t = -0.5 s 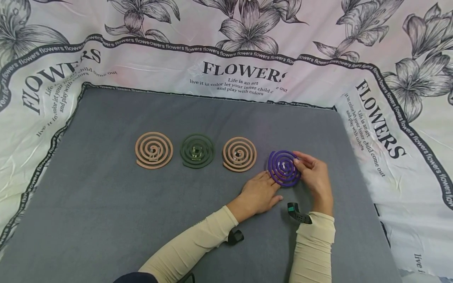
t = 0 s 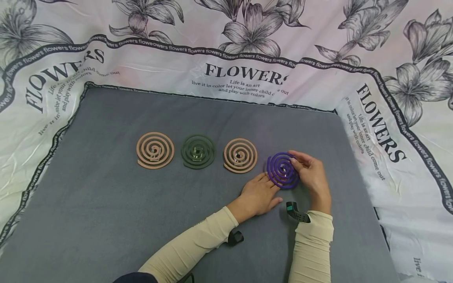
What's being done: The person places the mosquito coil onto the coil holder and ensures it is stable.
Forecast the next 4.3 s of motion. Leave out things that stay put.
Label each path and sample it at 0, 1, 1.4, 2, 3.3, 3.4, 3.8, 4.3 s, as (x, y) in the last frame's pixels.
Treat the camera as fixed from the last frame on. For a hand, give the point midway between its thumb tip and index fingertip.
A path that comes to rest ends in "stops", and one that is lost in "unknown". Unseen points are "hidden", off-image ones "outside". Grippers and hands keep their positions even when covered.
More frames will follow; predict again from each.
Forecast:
left hand: (286, 190) (285, 190) (284, 190) (284, 190) (278, 198) (275, 198) (284, 181) (282, 181)

